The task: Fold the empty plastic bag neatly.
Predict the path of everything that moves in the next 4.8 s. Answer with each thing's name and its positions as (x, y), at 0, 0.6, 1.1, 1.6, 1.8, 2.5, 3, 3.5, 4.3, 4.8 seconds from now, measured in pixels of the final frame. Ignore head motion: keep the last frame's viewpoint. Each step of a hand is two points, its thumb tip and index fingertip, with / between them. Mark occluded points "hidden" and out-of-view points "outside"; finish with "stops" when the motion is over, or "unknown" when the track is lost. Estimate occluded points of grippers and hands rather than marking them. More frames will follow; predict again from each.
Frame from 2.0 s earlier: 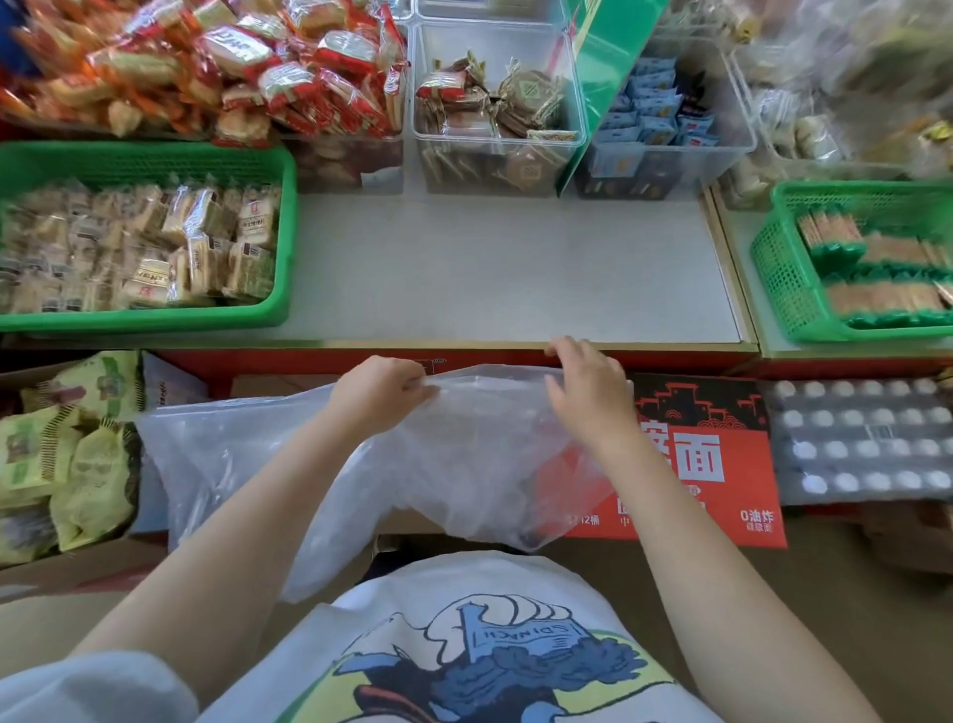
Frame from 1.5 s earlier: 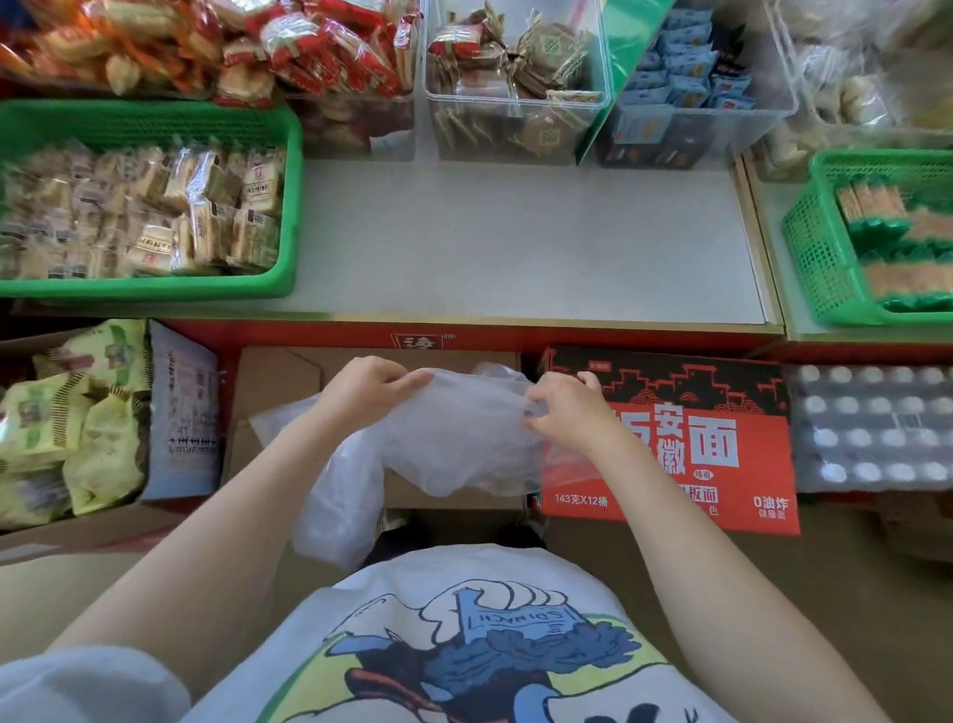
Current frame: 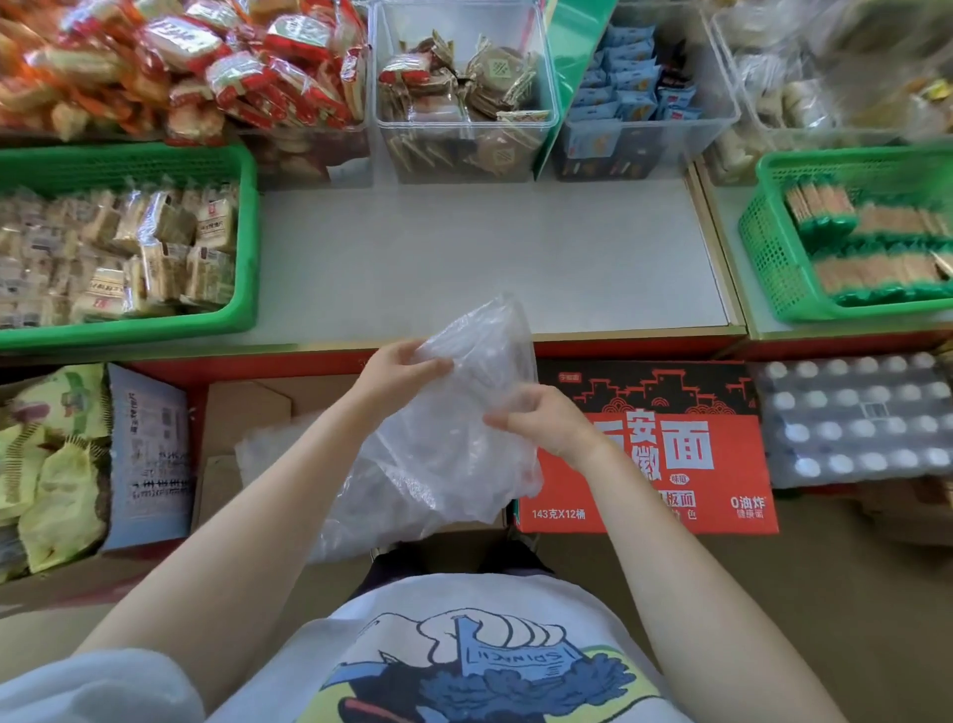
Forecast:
clear plastic bag: (424, 444) (507, 435) (528, 432) (513, 429) (517, 428) (529, 441) (525, 444) (527, 441) (544, 443) (537, 443)
left hand: (452, 364)/(450, 359) (589, 479)/(560, 420) (628, 491)/(595, 462) (571, 450)/(574, 462) (546, 434)/(555, 440) (622, 479)/(590, 444) (616, 477)/(584, 445) (613, 482)/(584, 445) (608, 493)/(579, 445) (602, 491)/(588, 446)
right hand: (480, 414)/(487, 412) (631, 419)/(655, 430) (632, 463)/(629, 468) (609, 466)/(624, 451) (621, 462)/(634, 473) (686, 486)/(693, 487) (743, 494)/(740, 494) (739, 500)/(730, 507) (716, 499)/(717, 506) (683, 478)/(718, 472)

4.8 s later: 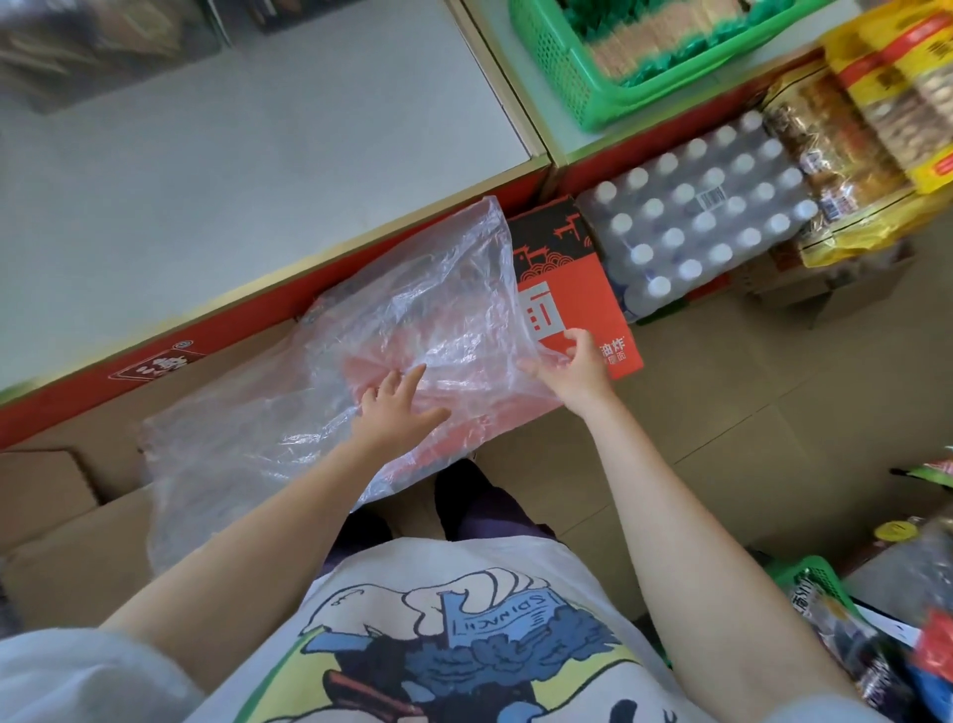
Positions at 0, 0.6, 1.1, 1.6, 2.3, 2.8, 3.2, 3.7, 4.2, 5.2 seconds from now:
clear plastic bag: (354, 388) (344, 393) (352, 395) (378, 398) (285, 417) (391, 374) (383, 379) (375, 369) (448, 361) (442, 355)
left hand: (446, 407)/(422, 362) (426, 375)/(404, 327) (427, 380)/(404, 337) (183, 501)/(143, 507) (168, 511)/(174, 464) (287, 411)/(257, 411) (309, 418)/(300, 422) (306, 352)/(340, 344) (456, 368)/(438, 305) (445, 357)/(430, 314)
right hand: (519, 359)/(561, 335) (483, 313)/(496, 292) (462, 324)/(460, 285) (242, 429)/(247, 400) (152, 456)/(187, 446) (403, 384)/(411, 394) (382, 363)/(410, 342) (346, 373)/(343, 361) (491, 338)/(516, 318) (463, 359)/(472, 313)

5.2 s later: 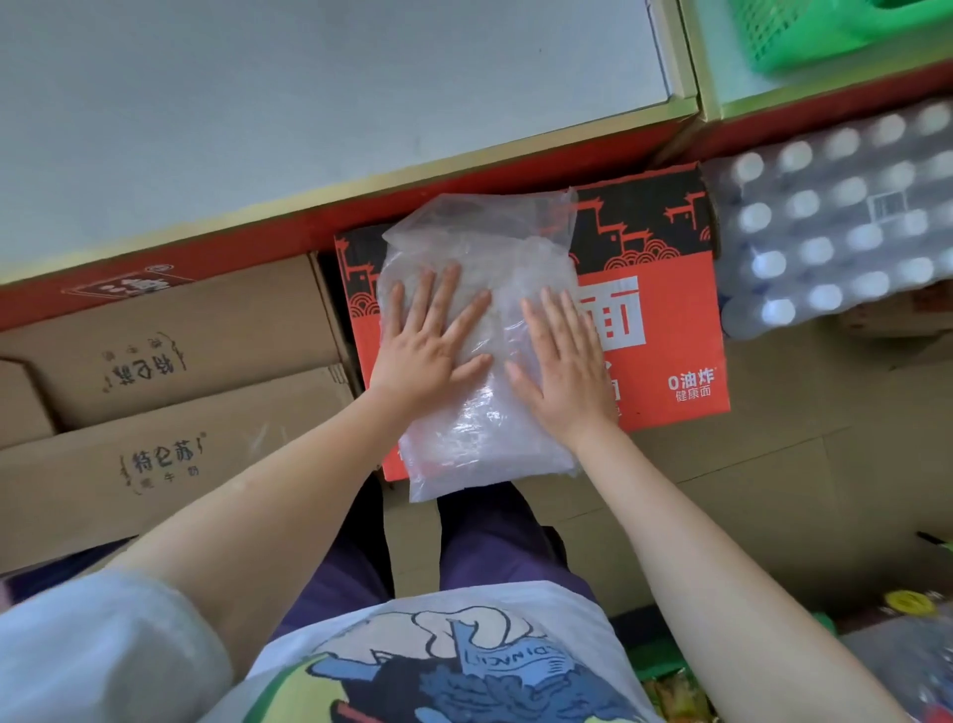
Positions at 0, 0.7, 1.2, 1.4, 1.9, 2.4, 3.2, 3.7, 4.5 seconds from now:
clear plastic bag: (484, 346) (481, 368) (384, 372) (293, 384) (226, 370) (182, 190) (212, 11) (236, 88) (242, 94)
left hand: (487, 350)/(479, 289) (429, 340)/(422, 338) (188, 237)/(131, 123) (137, 351)/(42, 159) (42, 281)/outside (15, 177)/outside (226, 61)/outside (254, 113)/(213, 15) (260, 116)/(218, 21)
right hand: (510, 360)/(534, 300) (531, 338)/(540, 329) (541, 253)/(526, 118) (339, 357)/(394, 91) (232, 308)/(329, 264) outside outside (249, 67)/outside (250, 70)/outside

